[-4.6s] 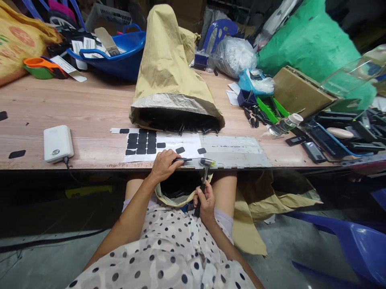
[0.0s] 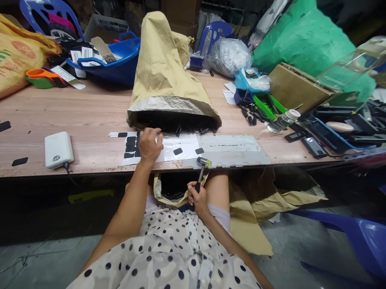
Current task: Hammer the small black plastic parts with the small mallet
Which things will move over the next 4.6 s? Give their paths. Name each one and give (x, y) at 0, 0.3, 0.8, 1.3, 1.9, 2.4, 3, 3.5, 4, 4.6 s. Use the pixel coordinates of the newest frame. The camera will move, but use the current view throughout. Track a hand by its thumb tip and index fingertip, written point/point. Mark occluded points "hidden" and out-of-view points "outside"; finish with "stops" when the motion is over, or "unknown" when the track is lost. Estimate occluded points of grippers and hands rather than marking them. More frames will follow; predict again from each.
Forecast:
small mallet with yellow tip: (201, 175) (200, 175) (201, 176) (196, 176) (188, 177) (192, 177) (204, 174) stops
small black plastic part: hidden hidden (170, 148) (179, 161) (174, 162) (177, 161) (180, 162) (186, 187) hidden hidden
left hand: (161, 137)/(163, 136) (153, 131)/(152, 129) (166, 148)/(165, 147) (174, 163)/(175, 160) (177, 163)/(178, 160) (176, 164)/(178, 160) (177, 164)/(176, 161) (181, 186)/(183, 187) (183, 182)/(182, 183) (169, 119)/(166, 118)

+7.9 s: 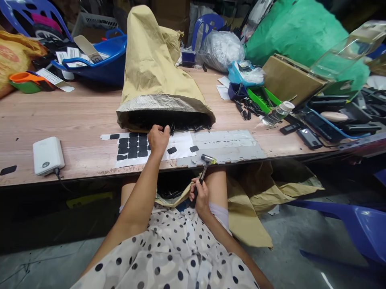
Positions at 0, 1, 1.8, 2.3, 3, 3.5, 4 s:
small mallet with yellow tip: (204, 173) (204, 172) (198, 173) (194, 173) (207, 171) stops
small black plastic part: hidden (182, 156) (182, 158) (182, 157) (184, 158) (181, 182) hidden
left hand: (168, 127)/(166, 130) (179, 158)/(180, 155) (181, 159)/(183, 156) (182, 159)/(185, 156) (183, 160)/(184, 156) (180, 183)/(182, 180) (180, 141)/(179, 141)

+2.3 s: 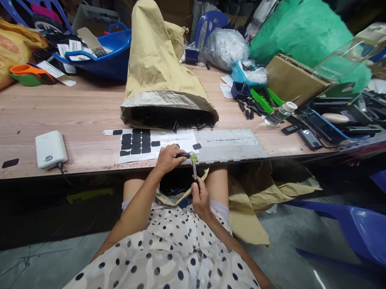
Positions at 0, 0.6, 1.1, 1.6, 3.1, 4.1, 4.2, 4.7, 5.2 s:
small mallet with yellow tip: (195, 171) (208, 169) (209, 169) (208, 169) (195, 173) (199, 173) (197, 172) (209, 170) (209, 169)
small black plastic part: (183, 155) (185, 155) (182, 180) hidden hidden hidden hidden hidden hidden
small black plastic part: (176, 126) (176, 126) (176, 126) (176, 126) (184, 157) (186, 157) (185, 157) (186, 157) (185, 179)
left hand: (183, 157)/(186, 154) (184, 157)/(185, 154) (180, 180)/(183, 178) (181, 139)/(181, 139) (186, 159)/(187, 157) (185, 159)/(187, 157) (185, 159)/(187, 157) (186, 161)/(187, 157) (184, 176)/(186, 173)
right hand: (192, 185)/(191, 175) (204, 178)/(200, 175) (205, 176)/(199, 177) (205, 176)/(199, 177) (194, 185)/(192, 179) (197, 184)/(194, 178) (196, 184)/(193, 178) (207, 177)/(200, 177) (206, 176)/(199, 177)

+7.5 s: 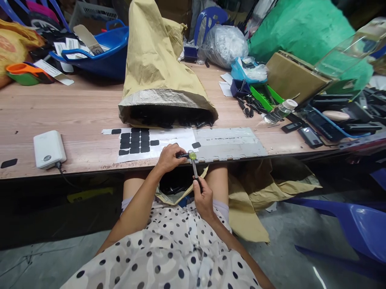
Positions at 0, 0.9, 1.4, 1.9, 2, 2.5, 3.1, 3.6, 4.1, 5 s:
small mallet with yellow tip: (195, 170) (209, 168) (209, 167) (208, 168) (208, 168) (208, 167) (208, 167) (194, 171) (197, 169) (208, 167)
small black plastic part: (183, 156) (185, 156) (185, 156) (176, 183) hidden hidden hidden hidden hidden hidden
left hand: (184, 158)/(185, 156) (187, 159)/(185, 155) (187, 160)/(185, 158) (179, 181)/(179, 181) (180, 167)/(180, 168) (165, 120)/(160, 120) (183, 157)/(183, 156) stops
right hand: (194, 181)/(191, 177) (206, 175)/(199, 175) (205, 174)/(199, 175) (205, 174)/(199, 176) (205, 174)/(199, 176) (204, 174)/(198, 176) (205, 174)/(198, 175) (193, 182)/(191, 176) (194, 181)/(192, 176) (205, 174)/(199, 175)

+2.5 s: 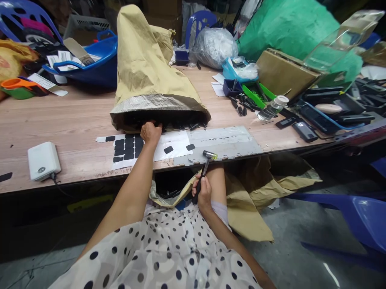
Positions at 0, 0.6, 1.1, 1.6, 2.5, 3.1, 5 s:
small mallet with yellow tip: (205, 169) (205, 168) (191, 173) (195, 171) (205, 168) (204, 168) (193, 173)
left hand: (160, 125)/(156, 124) (180, 160)/(179, 158) (180, 160)/(180, 158) (179, 161)/(180, 158) (181, 159)/(179, 159) (177, 186)/(177, 186) (179, 161)/(182, 157)
right hand: (202, 176)/(196, 178) (202, 176)/(197, 177) (191, 184)/(189, 178) (192, 184)/(190, 178) (203, 176)/(197, 177) (202, 175)/(197, 177) (191, 186)/(189, 179)

